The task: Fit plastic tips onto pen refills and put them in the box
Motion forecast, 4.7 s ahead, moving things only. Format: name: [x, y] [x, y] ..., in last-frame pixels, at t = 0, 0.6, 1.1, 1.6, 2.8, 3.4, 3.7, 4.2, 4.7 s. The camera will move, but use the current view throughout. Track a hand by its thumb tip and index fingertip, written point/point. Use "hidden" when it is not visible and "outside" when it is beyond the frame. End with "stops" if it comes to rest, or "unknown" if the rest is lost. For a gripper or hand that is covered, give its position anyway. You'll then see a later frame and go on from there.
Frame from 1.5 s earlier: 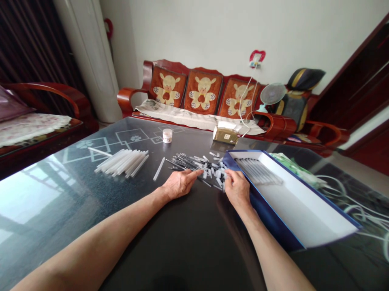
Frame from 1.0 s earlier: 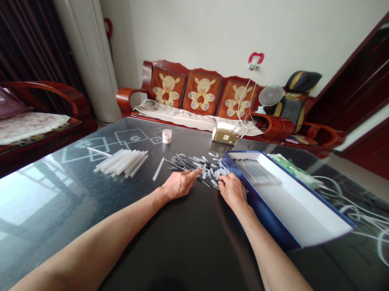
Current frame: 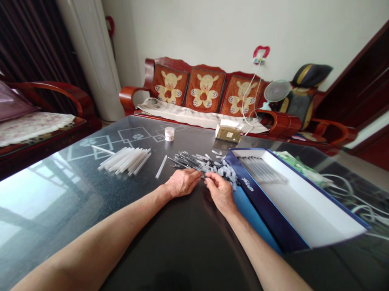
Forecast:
translucent pen barrel: [201, 175] [202, 176] [203, 176] [203, 177] [192, 167] [198, 169] [200, 173] [202, 174] [203, 174]
left hand: [200, 179]/[202, 176] [200, 179]/[202, 176] [201, 179]/[203, 176] [200, 180]/[203, 176] [194, 164]/[193, 169] [196, 172]/[197, 169] [198, 177]/[198, 174] stops
right hand: [207, 178]/[205, 175] [205, 178]/[204, 177] [207, 176]/[205, 177] [206, 178]/[205, 179] [198, 184]/[197, 188] [225, 176]/[222, 175] [217, 180]/[216, 181] [214, 172]/[211, 167] [213, 173]/[214, 169]

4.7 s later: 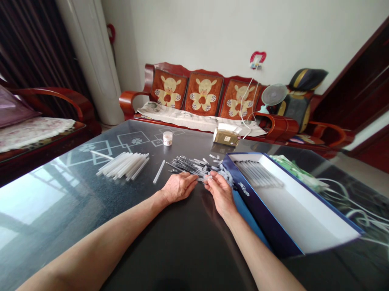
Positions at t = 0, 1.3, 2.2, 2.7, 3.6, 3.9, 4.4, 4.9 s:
translucent pen barrel: [200, 179] [196, 177] [256, 164] hidden hidden hidden hidden hidden
translucent pen barrel: [159, 172] [159, 172] [159, 172] [165, 169] [175, 164] [179, 164] [177, 162] [183, 167]
left hand: [196, 182]/[198, 179] [194, 179]/[196, 178] [184, 169]/[189, 162] [163, 168]/[165, 167] [176, 166]/[178, 164] [176, 168]/[182, 164] [172, 166]/[179, 161] [178, 170]/[185, 167]
right hand: [209, 178]/[211, 174] [200, 179]/[198, 179] [261, 165]/[261, 166] [198, 177]/[197, 177] [202, 173]/[201, 175] [206, 171]/[202, 168] [207, 173]/[201, 167] [204, 173]/[197, 169]

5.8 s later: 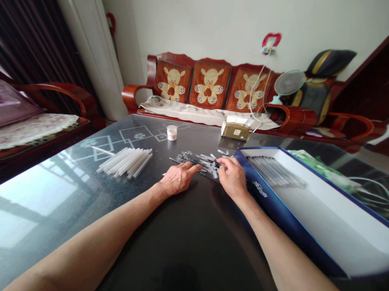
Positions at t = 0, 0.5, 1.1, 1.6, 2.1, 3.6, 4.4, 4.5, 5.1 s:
translucent pen barrel: [168, 173] [164, 175] [163, 175] [162, 175] [163, 174] [170, 166] [170, 166] [169, 166] [191, 165]
left hand: [190, 174]/[201, 166] [192, 172]/[196, 167] [191, 172]/[196, 168] [192, 171]/[196, 164] [193, 171]/[193, 170] [194, 170]/[196, 170] [195, 172]/[197, 171] [195, 172]/[197, 172] [190, 161]/[185, 172]
right hand: [223, 167]/[217, 162] [229, 170]/[223, 169] [220, 166]/[214, 165] [216, 162]/[215, 160] [200, 170]/[198, 168] [197, 169]/[197, 170] [198, 167]/[198, 172] [199, 167]/[198, 174] [200, 165]/[197, 171]

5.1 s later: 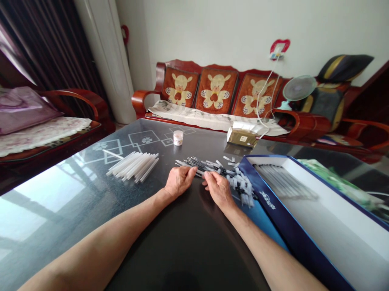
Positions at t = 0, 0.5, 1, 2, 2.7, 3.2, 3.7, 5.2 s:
translucent pen barrel: [197, 173] [191, 170] [197, 167] [199, 171] [197, 176] [197, 176] [198, 176] [274, 177]
translucent pen cap: hidden hidden hidden [208, 170] [204, 176] [202, 177] [202, 178] hidden
left hand: [196, 168]/[190, 178] [195, 167]/[195, 160] [196, 171]/[200, 164] [197, 174]/[201, 168] [197, 178]/[200, 179] [197, 177]/[198, 181] [197, 177]/[199, 181] [185, 165]/[189, 156]
right hand: [205, 173]/[202, 178] [191, 190]/[192, 191] [225, 171]/[223, 171] [208, 172]/[206, 169] [207, 176]/[203, 174] [205, 175]/[203, 176] [205, 175]/[203, 175] [279, 183]/[278, 187]

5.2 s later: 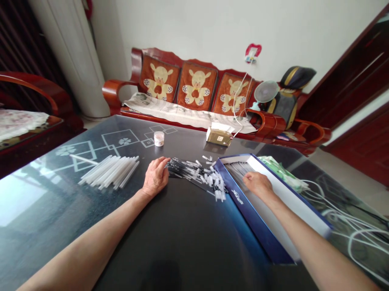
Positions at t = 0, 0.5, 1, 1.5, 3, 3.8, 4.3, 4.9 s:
translucent pen barrel: hidden hidden hidden hidden [155, 162] [159, 166] [156, 171] [153, 177]
thin black pen refill: hidden hidden [174, 178] [174, 178] [177, 166] [176, 170] [181, 170] hidden
left hand: [165, 168]/[170, 160] [166, 167]/[169, 166] [157, 170]/[156, 159] [148, 169]/[153, 168] [150, 165]/[154, 163] [152, 167]/[159, 164] [172, 176]/[180, 166] [179, 169]/[181, 165]
right hand: [245, 178]/[244, 181] [198, 179]/[194, 178] [188, 185]/[182, 183] [189, 183]/[183, 179] [188, 170]/[187, 170] [189, 170]/[187, 169] [185, 172]/[180, 170] [197, 168]/[192, 165]

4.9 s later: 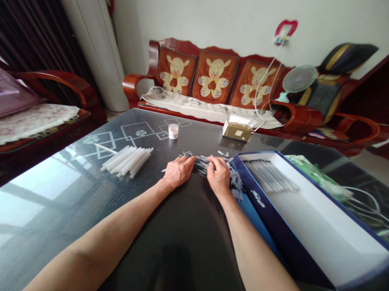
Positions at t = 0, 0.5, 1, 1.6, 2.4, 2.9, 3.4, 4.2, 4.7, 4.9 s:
translucent pen barrel: [167, 170] [167, 170] [166, 170] [169, 170] [170, 171] [170, 169] [171, 166] [172, 166] [195, 153] [189, 155]
left hand: [193, 164]/[195, 159] [195, 166]/[197, 162] [196, 166]/[197, 162] [197, 168]/[198, 166] [197, 170]/[198, 168] [197, 169]/[197, 168] [197, 170]/[197, 169] [197, 172]/[198, 171] [193, 159]/[192, 163] [192, 156]/[192, 159]
right hand: [213, 163]/[207, 160] [223, 165]/[219, 164] [219, 165]/[218, 166] [203, 166]/[203, 165] [201, 167]/[199, 165] [199, 169]/[198, 165] [202, 168]/[200, 168] [202, 166]/[201, 176] [210, 160]/[205, 165] [192, 168]/[190, 177]

